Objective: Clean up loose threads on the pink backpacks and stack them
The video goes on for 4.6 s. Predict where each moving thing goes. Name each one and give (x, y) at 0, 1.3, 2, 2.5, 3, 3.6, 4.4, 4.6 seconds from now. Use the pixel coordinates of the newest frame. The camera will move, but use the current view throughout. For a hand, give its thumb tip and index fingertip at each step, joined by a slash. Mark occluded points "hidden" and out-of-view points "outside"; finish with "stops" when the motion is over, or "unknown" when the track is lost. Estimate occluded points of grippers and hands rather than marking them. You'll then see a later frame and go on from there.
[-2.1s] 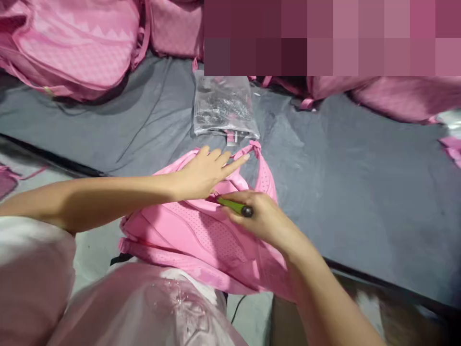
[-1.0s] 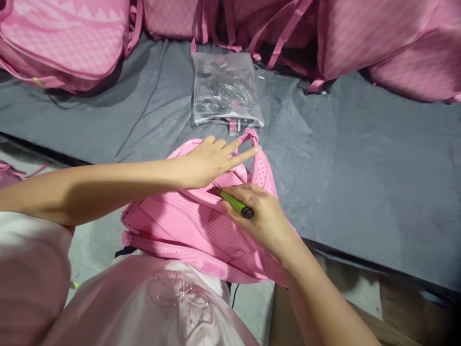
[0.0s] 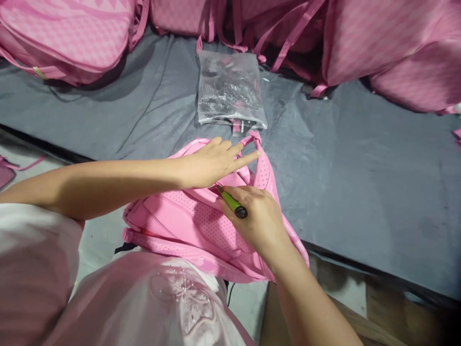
pink backpack: (207, 219) (215, 231) (212, 223) (210, 224) (211, 226) (212, 218) (214, 250) (214, 272)
green pen-shaped lighter: (232, 202) (210, 201) (202, 198) (202, 196) (206, 198) (271, 120) (278, 178) (293, 217)
small black and pink card: hidden hidden hidden hidden hidden (247, 125) (268, 149) (260, 183)
left hand: (224, 173)/(259, 153) (182, 174)/(228, 143) (183, 172)/(225, 138) (184, 167)/(224, 139) (183, 168)/(223, 141) (180, 163)/(221, 142) (243, 156)/(249, 138) (233, 178)/(240, 183)
right hand: (222, 199)/(220, 197) (200, 197)/(198, 186) (195, 193)/(195, 185) (192, 193)/(192, 182) (192, 190)/(192, 181) (265, 123)/(265, 126) (280, 164)/(298, 115) (281, 197)/(259, 173)

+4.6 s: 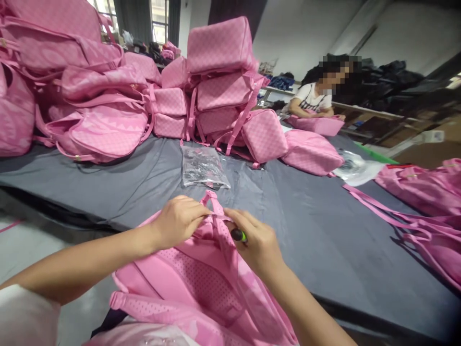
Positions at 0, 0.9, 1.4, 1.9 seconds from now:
pink backpack: (202, 284) (191, 274) (188, 270) (185, 270)
green pen-shaped lighter: (239, 235) (210, 236) (184, 238) (164, 216)
small black and pink card: (220, 217) (195, 226) hidden hidden
left hand: (205, 214)/(210, 219) (168, 233)/(164, 204) (166, 237)/(163, 209) (159, 231)/(159, 206)
right hand: (232, 225)/(218, 211) (215, 236)/(200, 226) (184, 237)/(186, 239) (159, 221)/(166, 222)

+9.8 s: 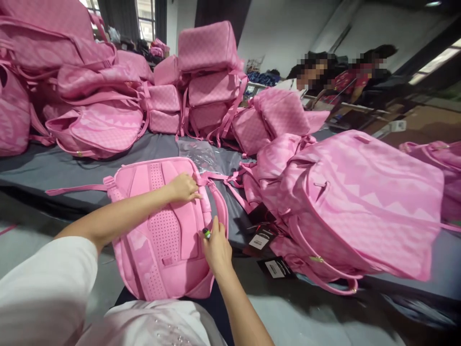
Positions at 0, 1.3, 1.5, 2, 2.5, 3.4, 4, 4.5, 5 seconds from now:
pink backpack: (167, 229) (183, 227) (190, 231) (190, 220) (186, 214) (184, 209) stops
green pen-shaped lighter: (207, 234) (223, 245) (226, 246) (232, 246) (245, 231) (241, 227) stops
left hand: (202, 198)/(192, 193) (211, 194)/(205, 185) (214, 195)/(206, 186) (215, 202)/(206, 195) (214, 222)/(214, 218) (216, 220)/(214, 219) stops
right hand: (205, 233)/(216, 217) (222, 245)/(227, 244) (224, 243)/(228, 244) (226, 243)/(229, 246) (239, 224)/(235, 220) (224, 215)/(227, 221) stops

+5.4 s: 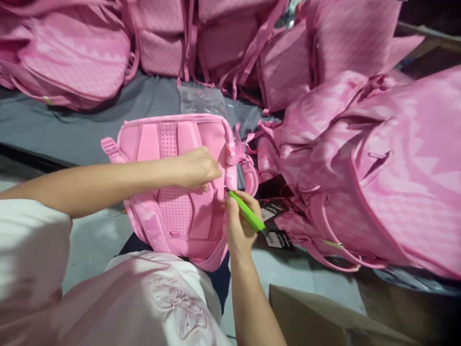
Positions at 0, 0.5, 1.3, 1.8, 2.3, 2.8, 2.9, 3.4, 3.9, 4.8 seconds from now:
pink backpack: (179, 187) (184, 230) (190, 219) (187, 215) (187, 211) (189, 208) (188, 208) (189, 209) (193, 218) (196, 215)
green pen-shaped lighter: (246, 211) (203, 212) (204, 208) (202, 199) (202, 198) (199, 199) (198, 198) (198, 199) (197, 201) (177, 194)
left hand: (205, 183)/(204, 176) (182, 203)/(182, 201) (184, 191)/(204, 159) (186, 181)/(203, 158) (188, 182)/(204, 157) (187, 179)/(203, 156) (187, 179)/(203, 156) (188, 181)/(203, 156) (175, 188)/(196, 155) (165, 181)/(190, 152)
right hand: (229, 195)/(233, 189) (193, 207)/(191, 190) (195, 202)/(202, 188) (191, 198)/(187, 192) (192, 199)/(189, 194) (189, 197)/(189, 192) (188, 198)/(188, 193) (189, 197)/(189, 193) (188, 198)/(187, 193) (169, 193)/(168, 188)

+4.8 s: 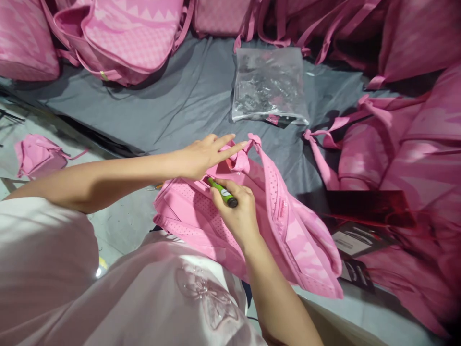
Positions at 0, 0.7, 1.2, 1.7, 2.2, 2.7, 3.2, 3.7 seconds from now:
pink backpack: (241, 221) (237, 219) (235, 218) (233, 221) (230, 205) (235, 206) (223, 234) (225, 237)
green pen-shaped lighter: (223, 192) (223, 194) (225, 193) (238, 194) hidden hidden hidden (269, 199)
small black and pink card: hidden hidden hidden hidden hidden (276, 124) (250, 180) (240, 181)
left hand: (208, 173)/(248, 143) (207, 171)/(249, 143) (208, 169)/(248, 143) (205, 164)/(246, 144) (198, 166)/(247, 145) (199, 165)/(246, 143) (257, 193)/(243, 190) (204, 182)/(200, 152)
right hand: (214, 190)/(213, 183) (214, 191)/(210, 181) (215, 191)/(211, 181) (229, 187)/(220, 187) (274, 128)/(276, 119) (280, 124)/(275, 128) (261, 195)/(244, 189) (257, 192)/(245, 180)

